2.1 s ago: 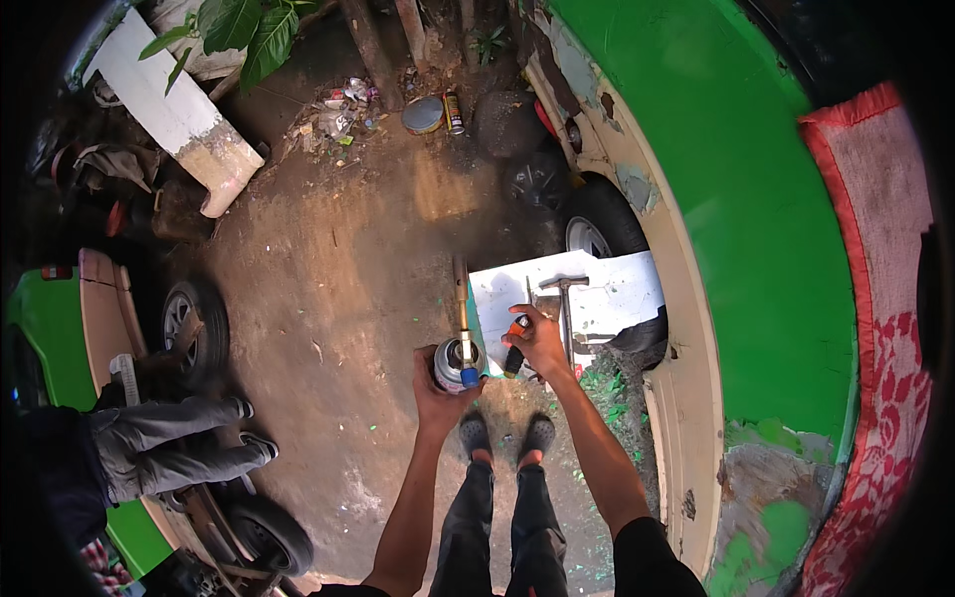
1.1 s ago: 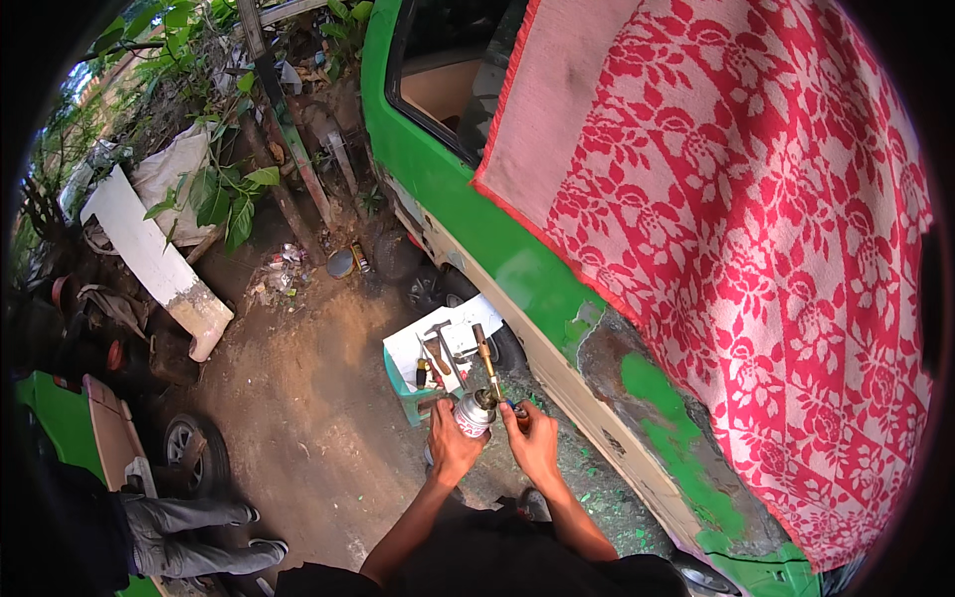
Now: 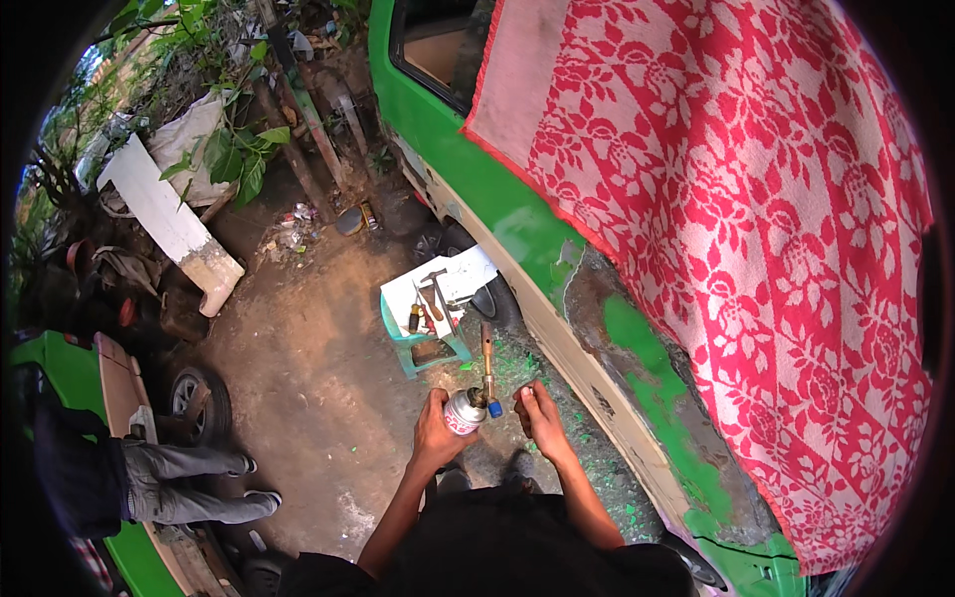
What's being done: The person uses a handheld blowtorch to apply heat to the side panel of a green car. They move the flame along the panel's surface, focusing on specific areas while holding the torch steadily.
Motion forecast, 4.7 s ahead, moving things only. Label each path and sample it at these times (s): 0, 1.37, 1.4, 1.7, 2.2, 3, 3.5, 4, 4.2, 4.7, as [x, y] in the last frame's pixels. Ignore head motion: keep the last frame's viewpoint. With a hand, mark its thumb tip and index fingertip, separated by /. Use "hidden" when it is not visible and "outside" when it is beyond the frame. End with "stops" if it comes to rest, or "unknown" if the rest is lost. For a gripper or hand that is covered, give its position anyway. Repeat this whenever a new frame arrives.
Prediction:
gas canister blowtorch: [467, 407] [438, 435] [438, 435] [439, 434] [437, 436] [436, 434] [435, 433] stops
orange lighter: [527, 394] [512, 385] [511, 386] [510, 375] [510, 374] [514, 370] [511, 374] [511, 378] [503, 380] [503, 385]
left hand: [475, 430]/[448, 401] [439, 461]/[426, 420] [439, 462]/[425, 420] [438, 460]/[425, 418] [436, 461]/[423, 419] [434, 459]/[422, 417] [432, 459]/[421, 417] [429, 460]/[417, 417] stops
right hand: [522, 390]/[519, 399] [516, 366]/[514, 374] [517, 366]/[514, 373] [520, 362]/[514, 358] [517, 360]/[522, 357] [527, 357]/[527, 357] [518, 364]/[525, 361] [520, 362]/[523, 363] [512, 364]/[515, 363] [512, 371]/[520, 371]

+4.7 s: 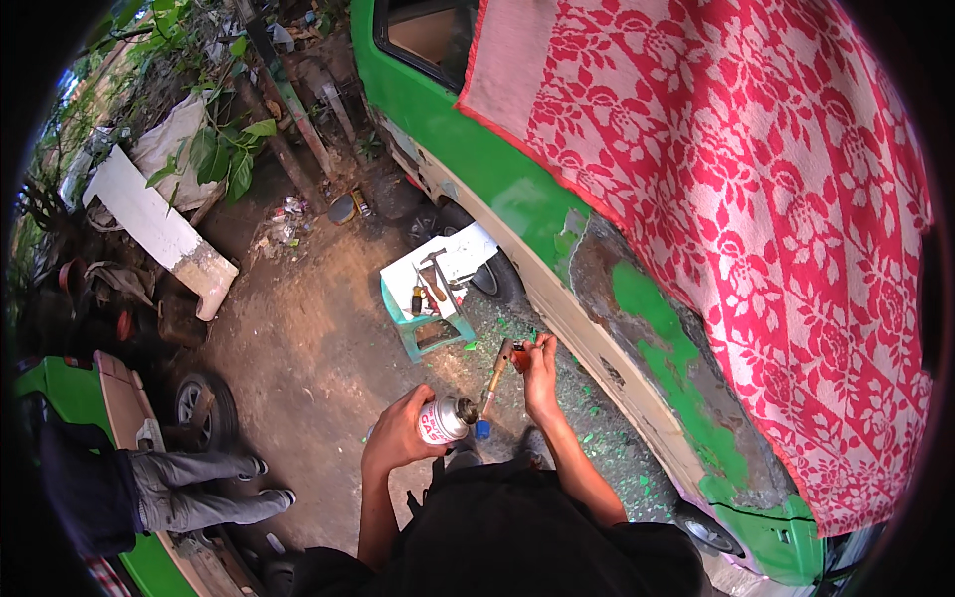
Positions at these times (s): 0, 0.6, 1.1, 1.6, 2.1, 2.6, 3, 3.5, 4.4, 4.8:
gas canister blowtorch: [449, 418] [447, 388] [442, 382] [432, 376] [379, 336] [356, 271] [351, 251] [345, 232] [336, 230] [336, 229]
orange lighter: [519, 358] [527, 373] [500, 382] [484, 384] [424, 337] [400, 264] [395, 245] [384, 232] [374, 228] [372, 226]
left hand: [447, 446]/[432, 403] [452, 410]/[426, 377] [448, 403]/[422, 372] [438, 397]/[416, 363] [390, 361]/[363, 327] [366, 292]/[345, 263] [358, 268]/[339, 240] [350, 254]/[335, 223] [342, 250]/[328, 222] [342, 250]/[329, 221]
right hand: [528, 343]/[535, 343] [508, 367]/[522, 363] [480, 379]/[492, 373] [465, 379]/[482, 375] [405, 334]/[420, 330] [381, 261]/[395, 259] [377, 241]/[390, 243] [367, 225]/[380, 230] [358, 220]/[371, 228] [359, 217]/[370, 226]

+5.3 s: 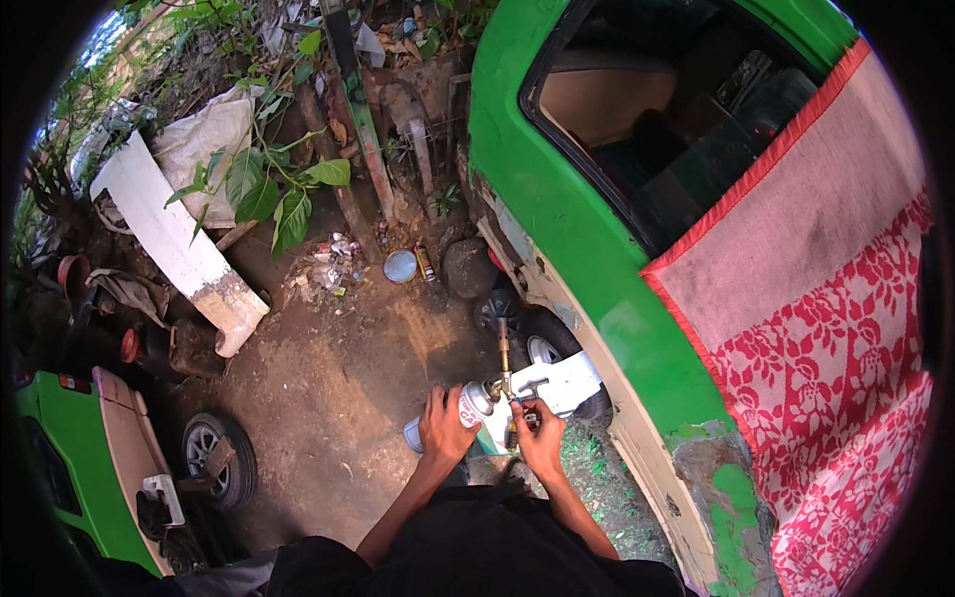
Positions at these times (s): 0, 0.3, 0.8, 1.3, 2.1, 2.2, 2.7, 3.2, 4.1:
gas canister blowtorch: [475, 403] [472, 402] [471, 403] [473, 406] [477, 410] [478, 412] [475, 425] [462, 429] [461, 433]
orange lighter: [531, 419] [528, 419] [529, 421] [531, 423] [536, 426] [537, 427] [549, 428] [518, 425] [506, 417]
right hand: [513, 404]/[521, 410] [510, 405]/[518, 411] [511, 405]/[518, 413] [512, 407]/[519, 413] [518, 411]/[523, 419] [518, 412]/[524, 421] [541, 429]/[551, 422] [508, 429]/[515, 424] [533, 432]/[541, 423]

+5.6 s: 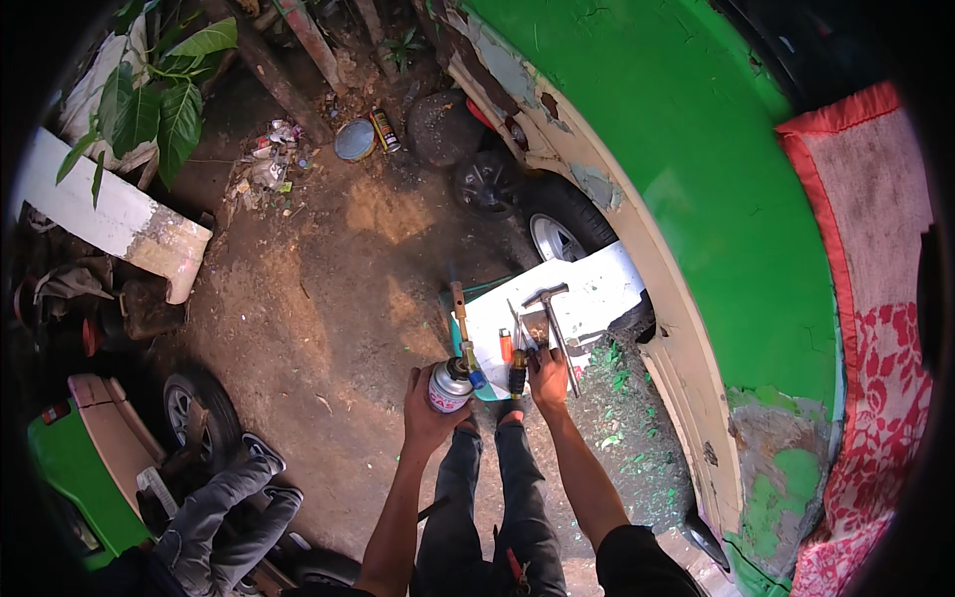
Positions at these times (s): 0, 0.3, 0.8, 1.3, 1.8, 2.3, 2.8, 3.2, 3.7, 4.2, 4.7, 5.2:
gas canister blowtorch: [451, 382] [445, 380] [433, 394] [345, 345] [226, 203] [264, 128] [375, 63] [399, 65] [402, 63] [404, 60] [404, 61] [397, 64]
wooden-handled metal scraper: [539, 337] [539, 336] [556, 332] [540, 308] [400, 176] [418, 93] [453, 22] [451, 19] [450, 13] [445, 8] [441, 16] [438, 15]
left hand: [470, 404]/[448, 369] [465, 402]/[441, 367] [463, 418]/[420, 372] [383, 382]/[336, 321] [244, 228]/[232, 182] [280, 137]/[271, 119] [392, 63]/[382, 62] [414, 63]/[404, 64] [415, 65]/[410, 59] [417, 61]/[412, 57] [415, 61]/[412, 58] [408, 66]/[405, 60]
right hand: [532, 360]/[538, 356] [536, 358]/[544, 354] [552, 356]/[558, 352] [539, 346]/[549, 332] [419, 233]/[429, 222] [436, 146]/[445, 139] [466, 57]/[473, 54] [462, 52]/[469, 51] [460, 45]/[466, 44] [455, 39]/[460, 39] [448, 48]/[452, 45] [443, 47]/[450, 46]

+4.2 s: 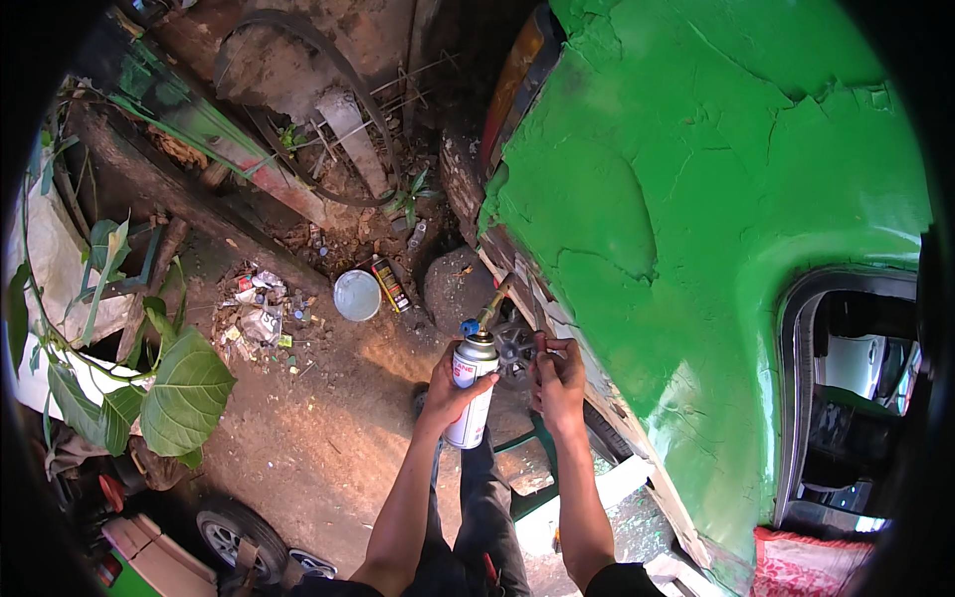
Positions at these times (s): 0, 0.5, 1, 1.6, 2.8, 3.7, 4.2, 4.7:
gas canister blowtorch: [475, 363] [473, 361] [463, 362] [435, 382] [460, 371] [448, 372] [435, 377] [451, 374]
wooden-handled metal scraper: [539, 321] [528, 317] [524, 314] [524, 323] [527, 323] [520, 312] [517, 328] [532, 346]
left hand: [496, 378]/[481, 352] [494, 378]/[479, 349] [484, 380]/[469, 347] [455, 399]/[435, 357] [479, 390]/[466, 358] [467, 390]/[453, 357] [455, 395]/[439, 356] [469, 391]/[457, 358]
right hand: [543, 353]/[546, 348] [527, 348]/[532, 343] [521, 347]/[527, 339] [523, 350]/[529, 345] [527, 357]/[531, 354] [518, 338]/[523, 331] [514, 357]/[520, 351] [530, 377]/[537, 372]

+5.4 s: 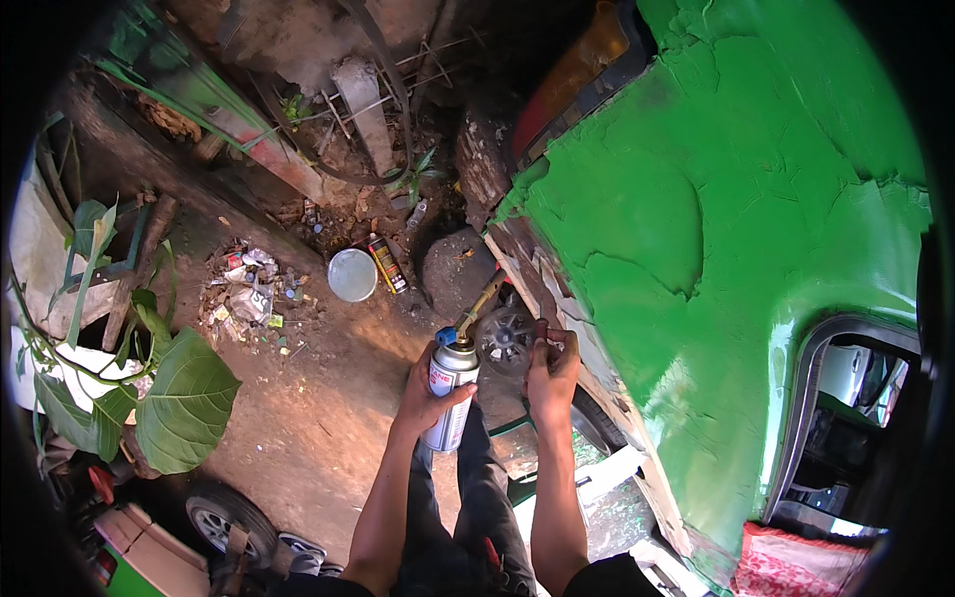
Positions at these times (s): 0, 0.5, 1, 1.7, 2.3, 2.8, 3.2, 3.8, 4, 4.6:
gas canister blowtorch: [454, 369] [446, 371] [444, 376] [449, 379] [452, 374] [455, 370] [453, 371] [455, 371] [453, 370] [422, 388]
left hand: [475, 388]/[455, 343] [468, 392]/[448, 345] [465, 398]/[445, 351] [468, 399]/[450, 355] [472, 394]/[455, 353] [472, 394]/[458, 347] [471, 394]/[456, 349] [473, 393]/[458, 348] [472, 392]/[454, 349] [443, 402]/[421, 361]

